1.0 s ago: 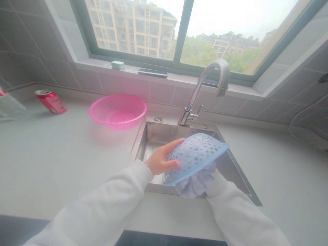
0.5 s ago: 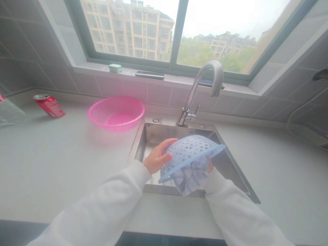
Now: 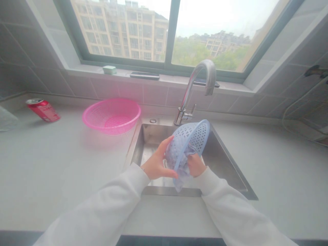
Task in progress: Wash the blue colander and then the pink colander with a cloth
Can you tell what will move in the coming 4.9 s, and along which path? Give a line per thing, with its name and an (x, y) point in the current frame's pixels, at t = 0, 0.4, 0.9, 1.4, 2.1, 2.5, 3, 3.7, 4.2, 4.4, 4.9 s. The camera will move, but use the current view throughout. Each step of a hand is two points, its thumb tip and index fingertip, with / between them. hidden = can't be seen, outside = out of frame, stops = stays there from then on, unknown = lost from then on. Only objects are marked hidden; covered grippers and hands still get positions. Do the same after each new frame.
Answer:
blue plastic colander: (186, 143) (175, 143) (173, 141) (179, 137) (174, 145) (167, 157) (166, 156) (166, 163) (164, 155) (164, 156) (167, 151)
striped lavender cloth: (183, 168) (180, 159) (184, 158) (183, 164) (183, 168) (200, 146) (190, 145) (186, 164) (193, 163) (192, 163) (189, 158)
left hand: (178, 178)/(172, 136) (173, 157)/(165, 131) (171, 159)/(166, 133) (167, 162)/(174, 138) (166, 158)/(182, 144) (159, 147)/(167, 142) (165, 148)/(168, 147) (171, 155)/(170, 158) (152, 137)/(152, 135) (155, 140)/(156, 134) (163, 143)/(168, 141)
right hand: (174, 153)/(170, 146) (177, 149)/(176, 141) (181, 145)/(177, 138) (180, 155)/(175, 150) (180, 147)/(178, 147) (197, 141)/(193, 141) (190, 143)/(190, 140) (180, 159)/(183, 159) (193, 154)/(194, 153) (191, 153)/(193, 154) (185, 154)/(188, 153)

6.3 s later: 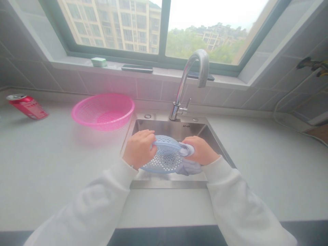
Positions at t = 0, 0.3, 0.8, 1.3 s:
left hand: (153, 143)/(156, 141) (172, 151)/(170, 153) (164, 141)/(166, 138) (163, 139)/(162, 138)

